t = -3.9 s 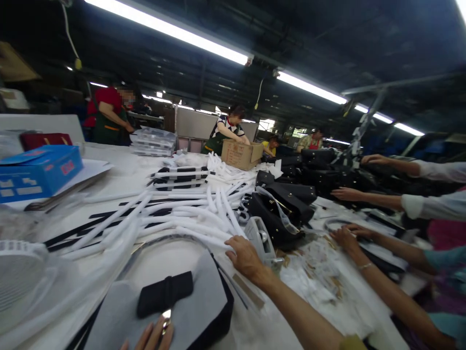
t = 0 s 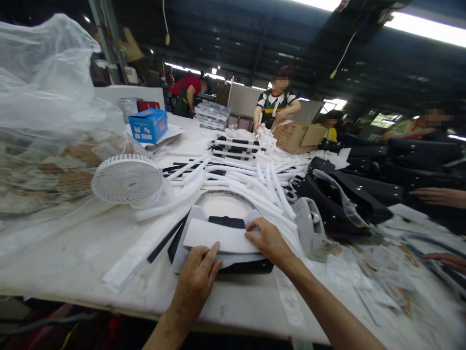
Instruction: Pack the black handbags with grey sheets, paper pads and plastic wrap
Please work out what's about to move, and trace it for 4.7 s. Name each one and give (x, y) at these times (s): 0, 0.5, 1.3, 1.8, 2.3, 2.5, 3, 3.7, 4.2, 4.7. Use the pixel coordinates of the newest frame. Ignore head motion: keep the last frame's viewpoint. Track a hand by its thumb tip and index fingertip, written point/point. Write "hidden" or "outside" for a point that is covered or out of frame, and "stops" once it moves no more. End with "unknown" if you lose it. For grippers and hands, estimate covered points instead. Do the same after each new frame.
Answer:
white rectangular paper pad: (222, 238) (224, 241) (226, 245) (224, 250) (224, 252) (225, 253) (225, 250) (224, 248) stops
left hand: (217, 259)/(219, 243) (219, 256)/(222, 238) (220, 257)/(225, 234) (218, 259)/(224, 242) (221, 274)/(225, 246) (213, 266)/(225, 247) (217, 265)/(224, 245) (218, 269)/(231, 245) (227, 264)/(228, 246) (225, 264)/(229, 244)
right hand: (249, 233)/(247, 231) (239, 243)/(225, 235) (233, 258)/(225, 236) (231, 269)/(224, 245) (226, 284)/(224, 245) (230, 283)/(225, 247) (231, 279)/(226, 245) (230, 277)/(224, 247) (263, 207)/(259, 201) (275, 191)/(273, 194)

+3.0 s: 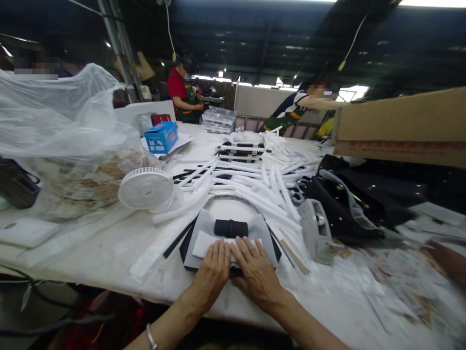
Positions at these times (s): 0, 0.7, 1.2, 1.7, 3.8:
right hand: (235, 276)/(230, 245) (234, 274)/(229, 246) (266, 209)/(262, 203) (276, 194)/(275, 197) unknown

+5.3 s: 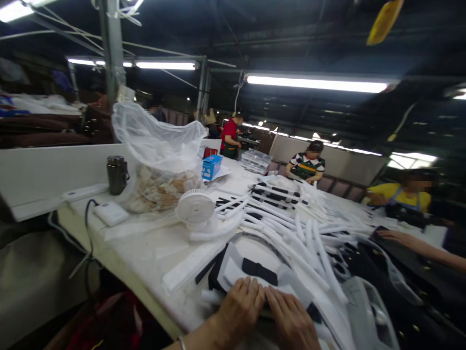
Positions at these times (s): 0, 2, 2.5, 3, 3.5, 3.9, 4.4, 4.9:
black handbag with grey sheet: (258, 281) (258, 281) (258, 281) (255, 285) (261, 276) (262, 268) (261, 267) (257, 291)
translucent wrapping strip: hidden (139, 224) (204, 214) outside outside outside outside (261, 313)
strap in white foam sleeve: hidden hidden hidden (234, 311) (274, 289) (267, 279) (267, 276) (251, 323)
right hand: (281, 307)/(265, 289) (144, 200)/(146, 204) (190, 194)/(201, 199) (301, 298)/(308, 307) (298, 323)/(303, 340) unknown

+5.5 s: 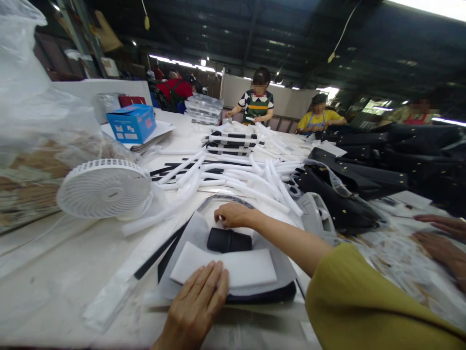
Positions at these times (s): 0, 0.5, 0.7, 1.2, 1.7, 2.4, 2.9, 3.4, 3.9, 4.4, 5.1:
black handbag with grey sheet: (227, 259) (227, 259) (227, 259) (227, 259) (227, 259) (230, 251) (235, 251) (232, 257) stops
white rectangular paper pad: (224, 268) (224, 268) (224, 268) (224, 268) (224, 268) (219, 250) (227, 253) (234, 267) (230, 277) stops
translucent wrapping strip: (220, 220) (244, 212) (244, 213) (242, 220) (232, 256) (197, 254) (208, 251) (214, 232) (214, 232) (213, 230) (262, 223)
strap in white foam sleeve: (227, 308) (227, 308) (227, 308) (227, 308) (227, 308) (248, 286) (259, 293) (248, 342) stops
left hand: (215, 295)/(230, 274) (207, 296)/(228, 275) (211, 296)/(230, 276) (212, 296)/(230, 275) (211, 298)/(223, 274) (204, 278)/(219, 256) (205, 279)/(226, 257) (219, 286)/(236, 269) (219, 287)/(235, 270) stops
right hand: (226, 227)/(216, 223) (244, 204)/(238, 202) (241, 204)/(239, 201) (248, 211)/(235, 197) unknown

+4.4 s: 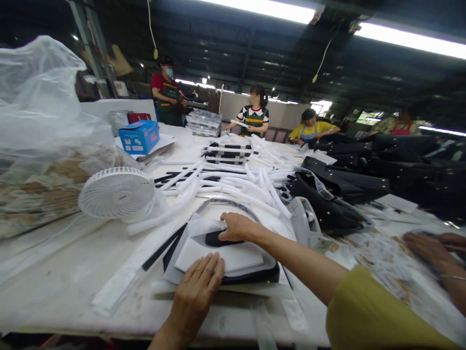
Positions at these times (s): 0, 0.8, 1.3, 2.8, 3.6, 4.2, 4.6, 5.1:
translucent wrapping strip: (208, 227) (252, 222) (260, 233) (242, 235) (260, 271) (259, 295) (259, 316) (261, 339)
left hand: (211, 276)/(225, 261) (209, 276)/(226, 261) (227, 278)/(228, 271) (244, 245)/(250, 240) (235, 245)/(249, 246) (243, 295)/(255, 262) (249, 292)/(260, 269) (251, 297)/(261, 279)
right hand: (221, 238)/(222, 220) (244, 215)/(246, 220) (253, 224)/(251, 228) (251, 236)/(240, 236) (255, 291)/(244, 274) (253, 282)/(242, 279) (270, 301)/(258, 288) outside

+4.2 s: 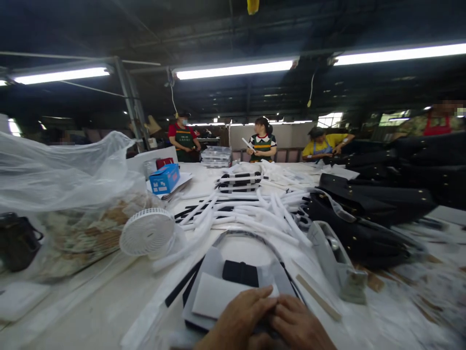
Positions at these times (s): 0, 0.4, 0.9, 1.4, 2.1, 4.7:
translucent wrapping strip: (273, 339) outside outside outside outside (280, 349)
left hand: (266, 348)/(273, 303) (271, 343)/(279, 312) (273, 349)/(281, 324) outside/(283, 330) (262, 327)/(278, 322) (268, 333)/(275, 328)
right hand: (275, 330)/(261, 325) outside/(275, 334) outside outside outside (288, 341)/(271, 343)

